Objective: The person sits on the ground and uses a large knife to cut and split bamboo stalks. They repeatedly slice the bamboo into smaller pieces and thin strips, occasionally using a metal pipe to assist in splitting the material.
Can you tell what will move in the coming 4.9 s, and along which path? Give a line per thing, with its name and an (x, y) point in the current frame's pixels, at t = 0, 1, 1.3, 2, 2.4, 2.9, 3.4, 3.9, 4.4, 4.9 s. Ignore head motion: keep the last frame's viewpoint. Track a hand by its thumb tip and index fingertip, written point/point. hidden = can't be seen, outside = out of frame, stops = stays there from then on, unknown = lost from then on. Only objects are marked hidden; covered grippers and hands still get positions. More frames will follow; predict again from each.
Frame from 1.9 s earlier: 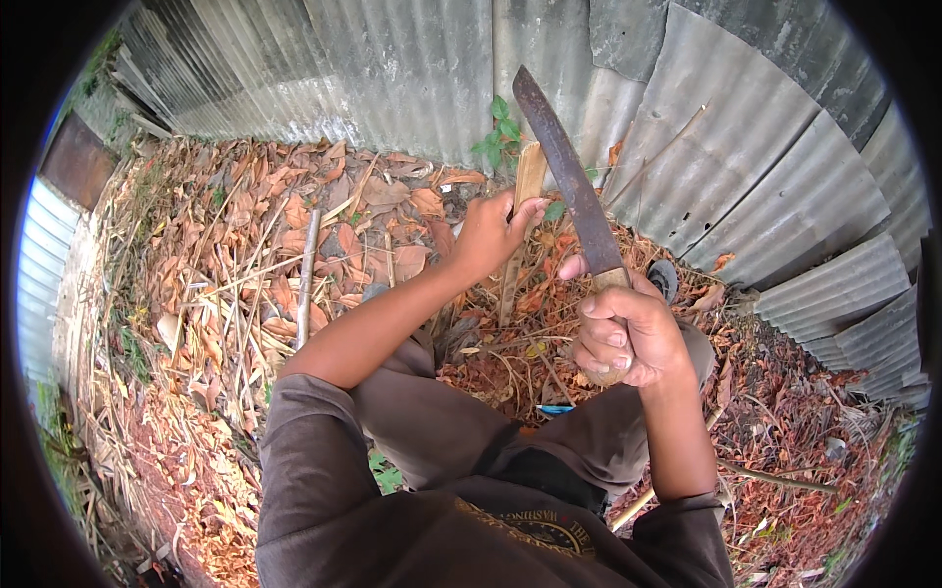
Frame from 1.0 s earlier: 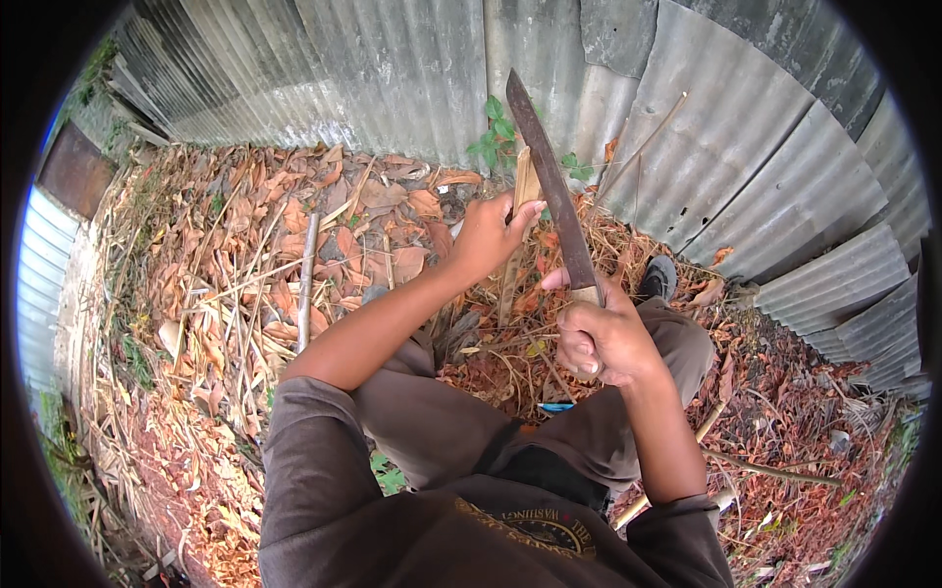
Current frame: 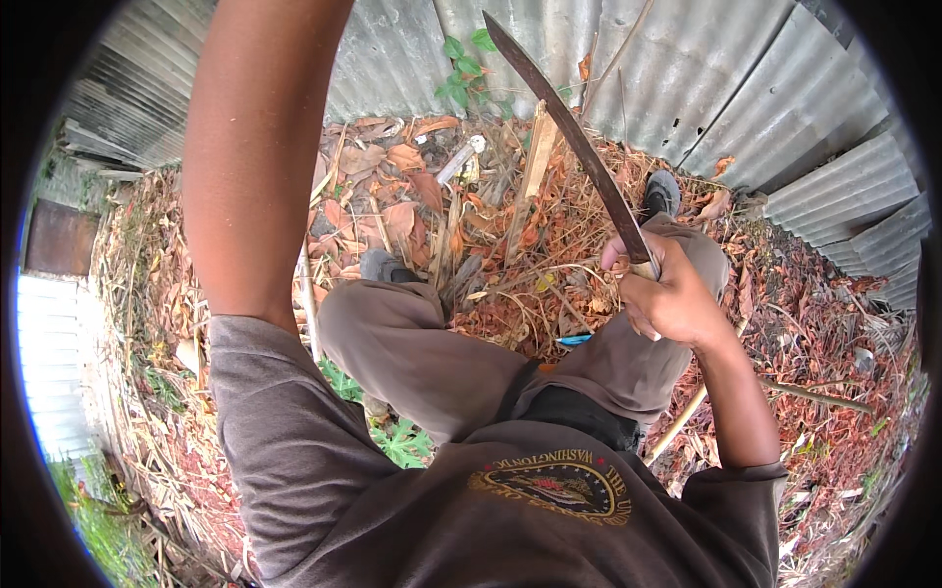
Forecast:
machete with wooden handle: (589, 159) (507, 228) (531, 228) (503, 256) (538, 220) (523, 255) (465, 289) (485, 253) (482, 236) (461, 255)
split bamboo piece: (531, 179) (485, 200) (500, 207) (495, 182) (492, 211) (482, 193) (435, 231) (448, 193) (442, 182) (431, 196)
right hand: (624, 283)/(610, 266) (546, 363)/(533, 342) (560, 364)/(554, 343) (526, 400)/(520, 375) (564, 340)/(564, 323) (542, 342)/(537, 323) (475, 386)/(468, 371) (517, 318)/(514, 302) (515, 339)/(496, 318) (480, 315)/(488, 298)

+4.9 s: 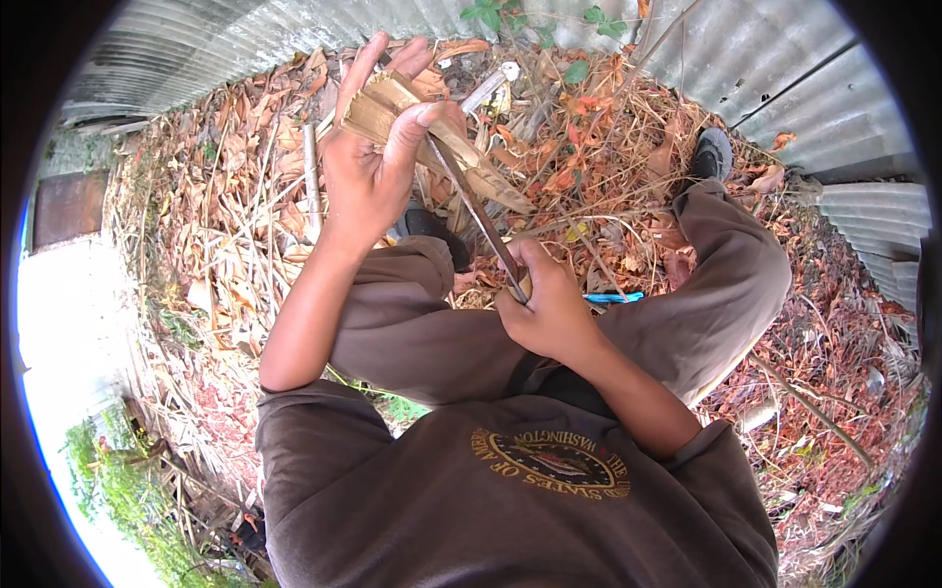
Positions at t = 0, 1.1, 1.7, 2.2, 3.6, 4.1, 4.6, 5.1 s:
machete with wooden handle: (478, 213) (529, 241) (507, 215) (546, 247) (860, 314) (726, 370) (726, 378) (866, 170)
split bamboo piece: (439, 147) (455, 163) (454, 153) (350, 96) hidden hidden hidden hidden
round bamboo stalk: (729, 386) (729, 386) (729, 386) (729, 386) (729, 386) (729, 386) (786, 396) hidden
left hand: (431, 104)/(429, 70) (431, 103)/(432, 90) (426, 102)/(425, 80) unknown
right hand: (499, 288)/(510, 267) (546, 281)/(547, 274) (525, 270)/(528, 252) (558, 279)/(564, 279) (772, 354)/(783, 343) (695, 384)/(708, 397) (708, 381)/(725, 386) (799, 342)/(842, 301)

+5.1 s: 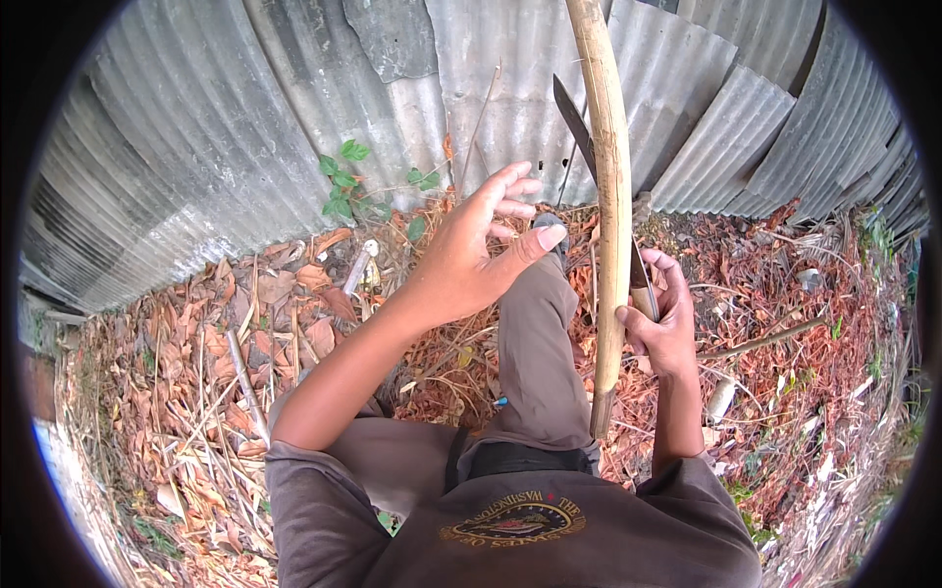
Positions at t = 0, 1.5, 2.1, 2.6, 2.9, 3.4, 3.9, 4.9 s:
machete with wooden handle: (592, 159) (352, 275) (364, 291) (365, 263) (360, 264) (354, 267) (363, 268) (370, 264)
round bamboo stalk: (614, 206) (305, 284) (375, 293) (325, 299) (321, 305) (323, 291) stops
left hand: (555, 232)/(533, 179) (249, 272)/(254, 265) (374, 294)/(387, 289) (329, 263)/(304, 229) (321, 266)/(299, 232) (320, 257)/(296, 227) stops
right hand: (619, 310)/(644, 256) (424, 409)/(424, 382) (422, 381)/(425, 372) (413, 361)/(419, 357) (410, 360)/(414, 356) (403, 362)/(406, 352) (409, 365)/(411, 356) (413, 357)/(413, 349)

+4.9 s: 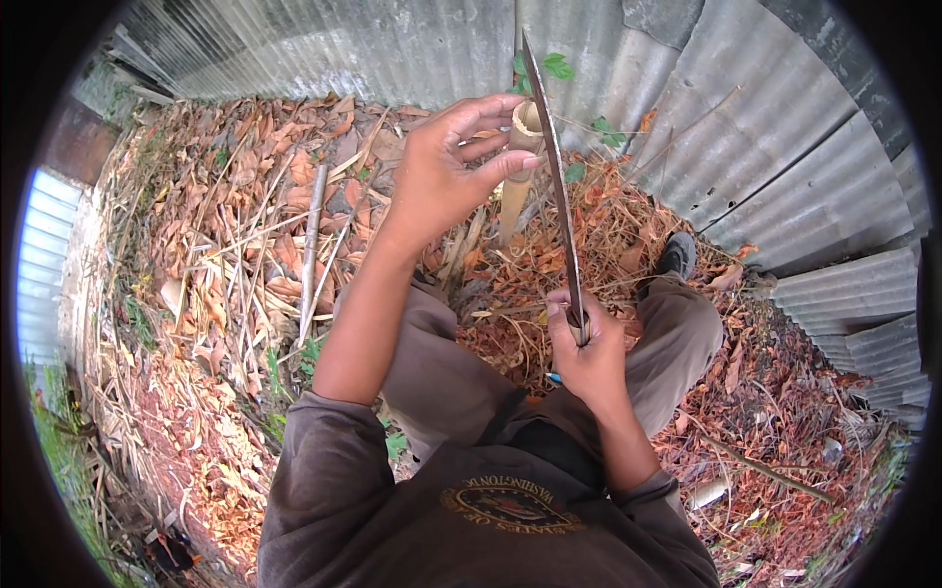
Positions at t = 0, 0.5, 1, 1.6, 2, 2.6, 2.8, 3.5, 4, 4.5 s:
machete with wooden handle: (561, 191) (573, 188) (582, 192) (582, 191) (617, 204) (701, 248) (728, 251) (684, 88) (698, 143) (653, 67)
round bamboo stalk: (517, 188) (521, 185) (528, 178) (524, 181) (498, 155) (437, 211) (476, 214) (582, 208) (502, 150) (501, 163)
left hand: (521, 151)/(516, 103) (533, 143)/(528, 102) (553, 184)/(528, 111) (551, 167)/(556, 139) (526, 120)/(514, 97) (210, 187)/(223, 177) (239, 179)/(249, 174) (589, 235)/(593, 202) (549, 102)/(536, 110) (534, 123)/(530, 133)
right hand: (551, 311)/(552, 302) (557, 307)/(557, 305) (568, 304)/(566, 310) (565, 301)/(563, 304) (574, 318)/(567, 310) (633, 277)/(634, 272) (653, 265)/(644, 273) (580, 214)/(601, 174) (655, 266)/(663, 247) (602, 198)/(618, 171)

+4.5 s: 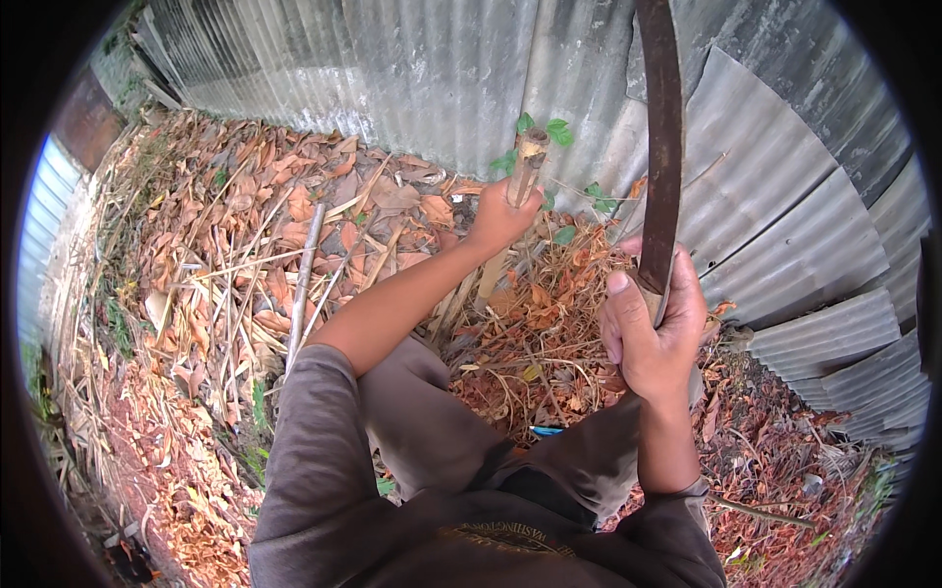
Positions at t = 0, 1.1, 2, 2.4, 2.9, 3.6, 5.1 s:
machete with wooden handle: (664, 162) (699, 126) (570, 203) (874, 217) (566, 212) (789, 145) (570, 254)
round bamboo stalk: (505, 228) (497, 238) (505, 243) (507, 236) (503, 242) (496, 241) (509, 266)
left hand: (539, 191)/(534, 200) (528, 194)/(521, 203) (541, 205)/(536, 208) (538, 197)/(531, 203) (539, 208)/(533, 208) (526, 214)/(523, 207) unknown
right hand: (610, 276)/(625, 252) (672, 211)/(653, 168) (577, 290)/(567, 264) (743, 217)/(752, 147) (559, 315)/(554, 291) (717, 227)/(706, 153) (592, 362)/(577, 334)

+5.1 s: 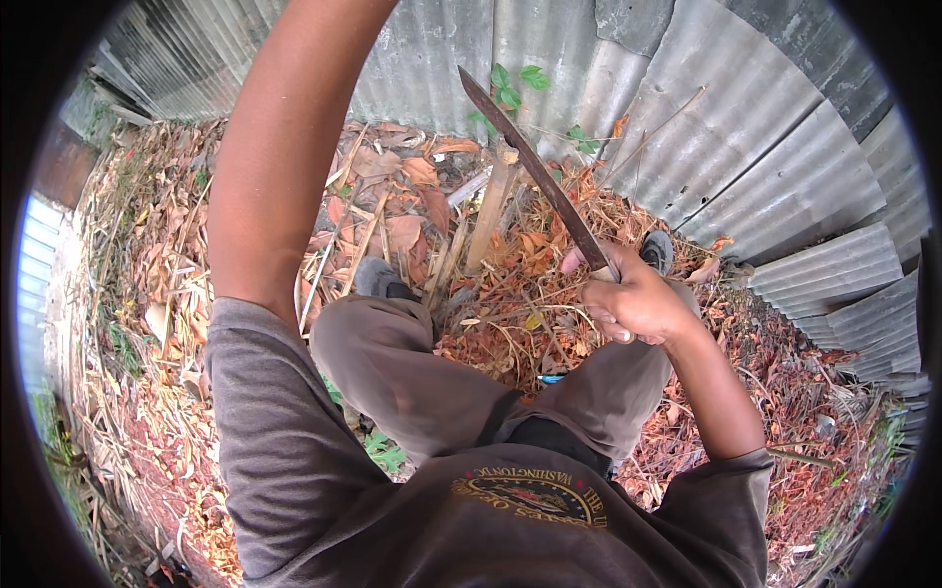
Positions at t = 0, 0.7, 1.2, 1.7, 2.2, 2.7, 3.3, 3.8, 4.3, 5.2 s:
machete with wooden handle: (552, 188) (562, 184) (526, 232) (583, 184) (583, 170) (590, 154) (536, 197) (499, 223) (504, 229) (589, 233)
round bamboo stalk: (492, 206) (499, 202) (478, 225) (510, 203) (496, 200) (493, 202) (490, 215) (477, 225) (475, 229) (511, 228)
right hand: (587, 295)/(569, 269) (599, 262)/(599, 235) (540, 339)/(530, 321) (591, 280)/(590, 267) (589, 289)/(592, 273) (573, 277)/(577, 259) (565, 300)/(564, 282) (527, 317)/(530, 301) (540, 320)/(539, 301) (599, 334)/(596, 327)

